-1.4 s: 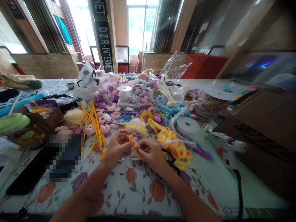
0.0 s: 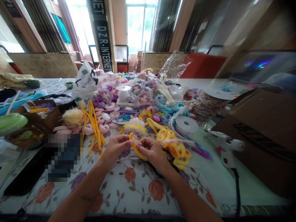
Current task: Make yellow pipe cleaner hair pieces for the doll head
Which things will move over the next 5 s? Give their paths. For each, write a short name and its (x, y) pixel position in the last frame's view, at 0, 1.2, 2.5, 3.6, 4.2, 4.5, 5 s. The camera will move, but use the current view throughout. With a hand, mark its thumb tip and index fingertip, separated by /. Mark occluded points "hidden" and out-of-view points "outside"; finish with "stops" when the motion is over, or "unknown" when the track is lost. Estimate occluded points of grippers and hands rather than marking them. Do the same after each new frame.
bent yellow pipe cleaner: (136, 147) (130, 142) (133, 141) (131, 141) (127, 138) stops
left hand: (134, 140)/(135, 140) (132, 138)/(134, 141) (132, 138)/(134, 138) (129, 136)/(129, 137) stops
right hand: (136, 145)/(139, 148) (135, 146)/(137, 147) (139, 141)/(140, 145) (138, 141)/(140, 145) (139, 142)/(139, 137) (146, 138)/(141, 136) (139, 140)/(141, 148)

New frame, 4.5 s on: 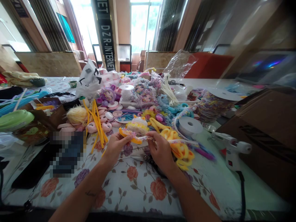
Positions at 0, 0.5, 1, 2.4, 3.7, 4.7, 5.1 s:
bent yellow pipe cleaner: (130, 138) (130, 137) (132, 138) (131, 138) (133, 141) (133, 145) (131, 142)
pastel braided trim strand: (172, 141) (171, 143) (171, 143) (171, 143) (175, 142) (169, 143) (165, 142)
white hot glue gun: (233, 149) (233, 149) (233, 149) (233, 149) (233, 149) (234, 149) (237, 165)
left hand: (134, 135)/(133, 135) (133, 134)/(133, 135) (135, 136)/(135, 136) (139, 140)/(136, 137) (134, 135)/(136, 135) (136, 137)/(135, 138) (132, 134)/(132, 135)
right hand: (149, 138)/(144, 135) (142, 139)/(143, 148) (139, 144)/(142, 134) (136, 143)/(141, 146) (144, 132)/(142, 128) (221, 154)/(234, 160) (209, 166)/(207, 170)

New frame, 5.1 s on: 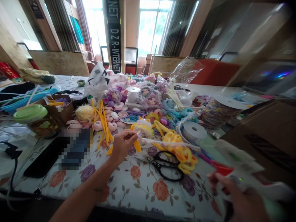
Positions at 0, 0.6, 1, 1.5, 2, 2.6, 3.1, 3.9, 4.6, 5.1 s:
bent yellow pipe cleaner: (136, 142) (137, 142) (137, 144) (137, 144) (136, 141) (136, 142) (135, 139) (132, 135) stops
pastel braided trim strand: (169, 144) (169, 144) (168, 144) (168, 145) (168, 145) (169, 147) (168, 148) (167, 147) (166, 151) (169, 152)
white hot glue gun: (240, 171) (163, 169) (161, 167) (162, 166) (161, 167) (162, 167) (162, 167) (160, 167) (158, 167) (251, 192)
left hand: (138, 135)/(137, 136) (138, 135)/(138, 136) (139, 137)/(139, 137) (139, 137)/(140, 138) (138, 136)/(138, 137) (139, 137)/(139, 138) (137, 135)/(137, 136) (133, 132)/(133, 131) (131, 130)/(131, 130) (132, 131)/(130, 129)
right hand: (212, 171)/(210, 175) (152, 173)/(150, 181) (151, 173)/(150, 180) (151, 172)/(150, 179) (151, 172)/(151, 183) (151, 172)/(152, 184) (151, 172)/(151, 182) (150, 173)/(151, 183) (149, 172)/(149, 183) (231, 185)/(224, 184)

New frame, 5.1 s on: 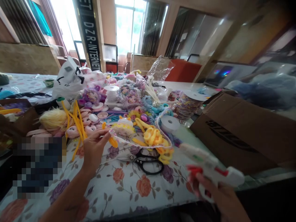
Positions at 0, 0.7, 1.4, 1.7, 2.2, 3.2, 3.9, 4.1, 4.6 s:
bent yellow pipe cleaner: (111, 138) (113, 139) (111, 132) (110, 135) (114, 137) (121, 138) stops
pastel braided trim strand: (148, 147) (148, 148) (155, 149) (156, 149) (156, 150) (159, 148) stops
white hot glue gun: (210, 169) (199, 139) stops
left hand: (110, 132)/(109, 131) (113, 133)/(113, 133) (113, 134)/(115, 131) (111, 132)/(111, 130) (116, 135)/(112, 132) (119, 138)/(114, 138) (123, 141)/(122, 140) (121, 142)/(122, 140) (123, 139)/(122, 140)
right hand: (198, 166)/(194, 166) (191, 143)/(192, 145) (120, 137)/(121, 129) (123, 137)/(124, 132) (125, 136)/(126, 136) (127, 134)/(130, 136) (127, 136)/(129, 137) stops

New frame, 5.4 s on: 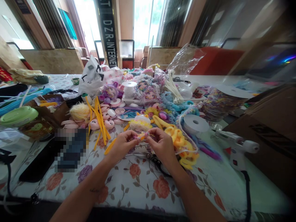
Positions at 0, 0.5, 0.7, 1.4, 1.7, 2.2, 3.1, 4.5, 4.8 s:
bent yellow pipe cleaner: (141, 138) (138, 143) (137, 142) (138, 140) (137, 143) (137, 145) (137, 144) stops
right hand: (146, 135)/(147, 136) (144, 135)/(146, 137) (144, 136)/(144, 137) (144, 135)/(144, 135) (143, 135)/(143, 136) (142, 136)/(142, 138) (143, 133)/(144, 137) (140, 135)/(140, 136) (140, 136)/(141, 138)

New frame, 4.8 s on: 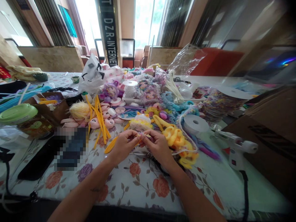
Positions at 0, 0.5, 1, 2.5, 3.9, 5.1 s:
bent yellow pipe cleaner: (138, 141) (138, 141) (138, 141) (139, 146) (142, 148) (136, 149)
left hand: (142, 136)/(141, 140) (140, 135)/(140, 138) (141, 138)/(138, 140) (141, 137)/(140, 136) (142, 138)/(142, 137) (138, 137)/(140, 133)
right hand: (141, 135)/(142, 137) (145, 130)/(146, 133) (145, 132)/(145, 134) (141, 134)/(143, 139) (141, 135)/(143, 139) (155, 130)/(156, 131)

